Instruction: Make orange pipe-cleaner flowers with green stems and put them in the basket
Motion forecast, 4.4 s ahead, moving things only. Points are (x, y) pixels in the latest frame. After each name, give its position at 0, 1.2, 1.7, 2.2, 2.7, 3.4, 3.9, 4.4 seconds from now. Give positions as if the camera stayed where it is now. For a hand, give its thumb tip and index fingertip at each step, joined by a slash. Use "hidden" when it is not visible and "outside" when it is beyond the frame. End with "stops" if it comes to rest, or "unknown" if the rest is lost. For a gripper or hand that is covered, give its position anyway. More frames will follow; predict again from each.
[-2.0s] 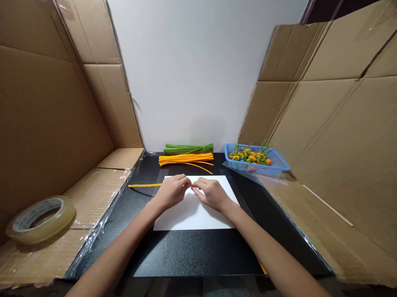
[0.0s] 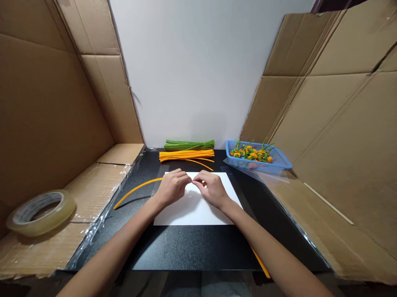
left hand: (188, 179)/(189, 184) (190, 182)/(190, 182) (195, 179)/(190, 195) (197, 186)/(189, 195) (197, 185)/(191, 195) (191, 184)/(190, 192) (194, 182)/(193, 184) (197, 181)/(194, 182)
right hand: (193, 181)/(192, 185) (195, 182)/(196, 187) (193, 185)/(195, 190) (194, 185)/(198, 190) (195, 183)/(198, 192) (192, 177)/(197, 190) (193, 176)/(197, 188) (196, 178)/(199, 186)

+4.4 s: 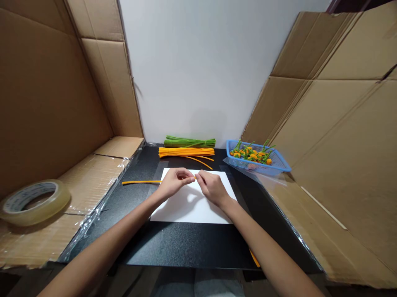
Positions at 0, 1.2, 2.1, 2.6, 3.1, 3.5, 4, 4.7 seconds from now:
left hand: (197, 179)/(194, 180) (192, 176)/(191, 181) (191, 177)/(190, 180) (190, 177)/(192, 183) (190, 180)/(189, 182) (191, 179)/(189, 181) stops

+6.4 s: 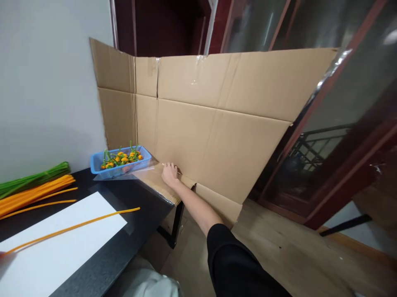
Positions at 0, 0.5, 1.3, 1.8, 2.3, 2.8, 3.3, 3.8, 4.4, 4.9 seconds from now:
thin wooden stick: (172, 169) (170, 169) (49, 224) outside (39, 269) outside outside outside outside outside
right hand: (165, 170)/(165, 166) (162, 171)/(159, 168) (65, 192)/(59, 204) outside/(2, 259) (50, 222)/(46, 228) (22, 230)/(14, 231) (19, 235)/(18, 244) (7, 243)/outside (17, 234)/(19, 245) (18, 267)/(27, 272)

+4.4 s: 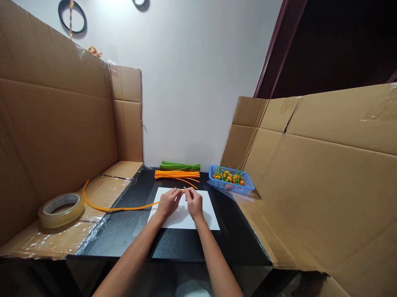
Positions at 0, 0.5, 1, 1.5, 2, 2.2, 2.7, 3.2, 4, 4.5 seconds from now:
long orange pipe-cleaner strand: (117, 210) (115, 207) (142, 172) (137, 183) (179, 145) (158, 149) (165, 168) (171, 167) (231, 220) (221, 206)
thin wooden stick: (191, 199) (196, 213) (195, 213) (201, 212) (198, 211) (196, 210) (188, 200) (192, 191) (188, 178) (195, 191)
left hand: (181, 193)/(181, 195) (179, 200)/(180, 203) (179, 200)/(179, 205) (180, 198)/(188, 201) (185, 202)/(187, 198) (185, 196)/(185, 195) (180, 195)/(182, 195) (178, 192)/(177, 194) (180, 189)/(181, 193) (181, 192)/(181, 194)
right hand: (186, 189)/(183, 194) (182, 203)/(181, 208) (180, 205)/(178, 208) (188, 200)/(186, 197) (185, 197)/(182, 203) (185, 196)/(183, 200) (181, 191)/(179, 195) (179, 191)/(178, 192) (183, 189)/(183, 188) (182, 192)/(182, 191)

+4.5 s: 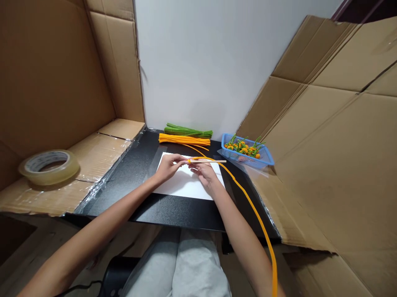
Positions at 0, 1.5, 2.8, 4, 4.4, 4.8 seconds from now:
long orange pipe-cleaner strand: (236, 181) (249, 186) (232, 200) (238, 200) stops
thin wooden stick: (206, 161) (203, 155) (199, 154) (200, 156) stops
left hand: (189, 161)/(188, 162) (189, 159)/(189, 165) (185, 157)/(184, 168) (189, 158)/(186, 170) (188, 164)/(182, 168) (187, 158)/(185, 170)

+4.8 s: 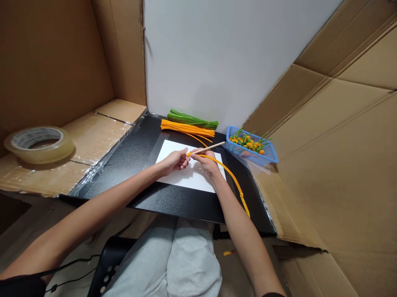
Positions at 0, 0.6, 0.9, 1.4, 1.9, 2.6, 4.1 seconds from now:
long orange pipe-cleaner strand: (241, 195) (241, 194) (240, 193) (240, 188) (238, 181) (246, 175) (247, 181)
left hand: (190, 147)/(188, 160) (192, 152)/(190, 153) (193, 149)/(191, 153) (193, 154)/(189, 162) (194, 157)/(192, 162) (194, 150)/(189, 160) (189, 149)/(186, 156)

